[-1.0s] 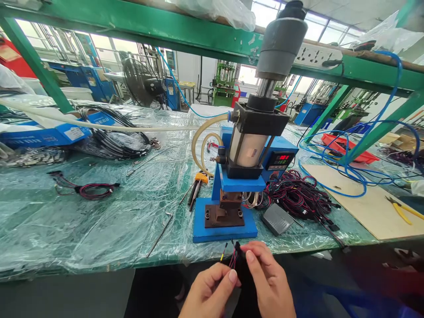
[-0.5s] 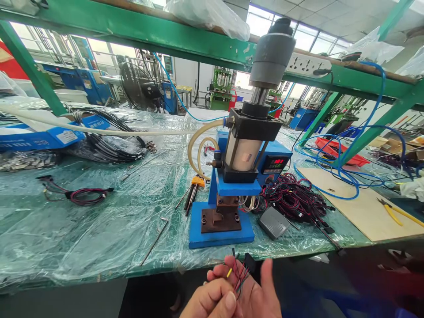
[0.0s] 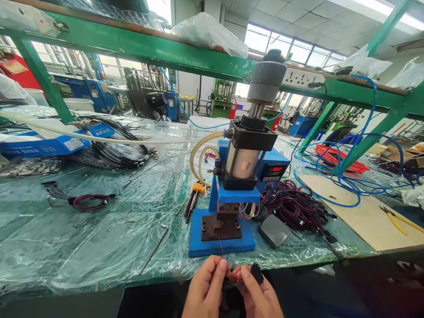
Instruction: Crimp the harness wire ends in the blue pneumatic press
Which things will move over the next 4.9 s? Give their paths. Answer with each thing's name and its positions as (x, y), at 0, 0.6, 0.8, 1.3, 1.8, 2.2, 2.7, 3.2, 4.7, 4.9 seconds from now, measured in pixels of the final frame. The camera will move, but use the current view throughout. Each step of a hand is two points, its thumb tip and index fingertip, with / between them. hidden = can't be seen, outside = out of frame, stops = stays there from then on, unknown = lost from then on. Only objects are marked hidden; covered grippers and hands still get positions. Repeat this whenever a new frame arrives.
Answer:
wire harness with black connector and yellow sleeve: (235, 276) (240, 283) (234, 273) (228, 267) (234, 278) (233, 273) stops
left hand: (228, 261)/(230, 277) (248, 287)/(242, 307) (238, 271)/(237, 296) (232, 252)/(232, 276) (227, 236)/(231, 252) (228, 234)/(233, 249) (227, 235)/(231, 252) stops
right hand: (243, 270)/(236, 278) (239, 255)/(238, 261) (240, 247)/(236, 252) (229, 234)/(225, 240) (237, 237)/(226, 226) (236, 239)/(224, 225) (238, 240)/(224, 224) (239, 241)/(227, 224) (282, 239)/(277, 227) (280, 236)/(279, 225)

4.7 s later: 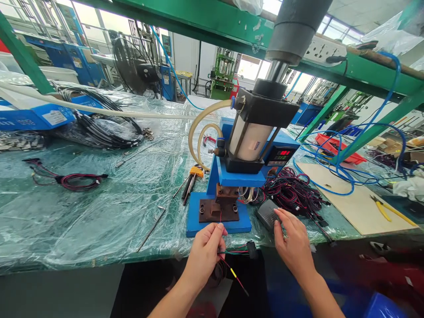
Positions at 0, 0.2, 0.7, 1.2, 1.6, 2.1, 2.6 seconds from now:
wire harness with black connector and yellow sleeve: (228, 255) (228, 253) (228, 255) (228, 256) (229, 256) (228, 256) (237, 265)
left hand: (224, 219)/(227, 235) (224, 220)/(227, 235) (224, 220)/(227, 235) (225, 220)/(228, 236) (225, 220)/(228, 236) (225, 219)/(227, 236) (231, 229)/(233, 245)
right hand: (277, 222)/(273, 211) (275, 220)/(274, 210) (273, 221)/(271, 212) (273, 221)/(272, 213) (273, 221)/(271, 212) (275, 225)/(272, 215) (246, 264)/(238, 266)

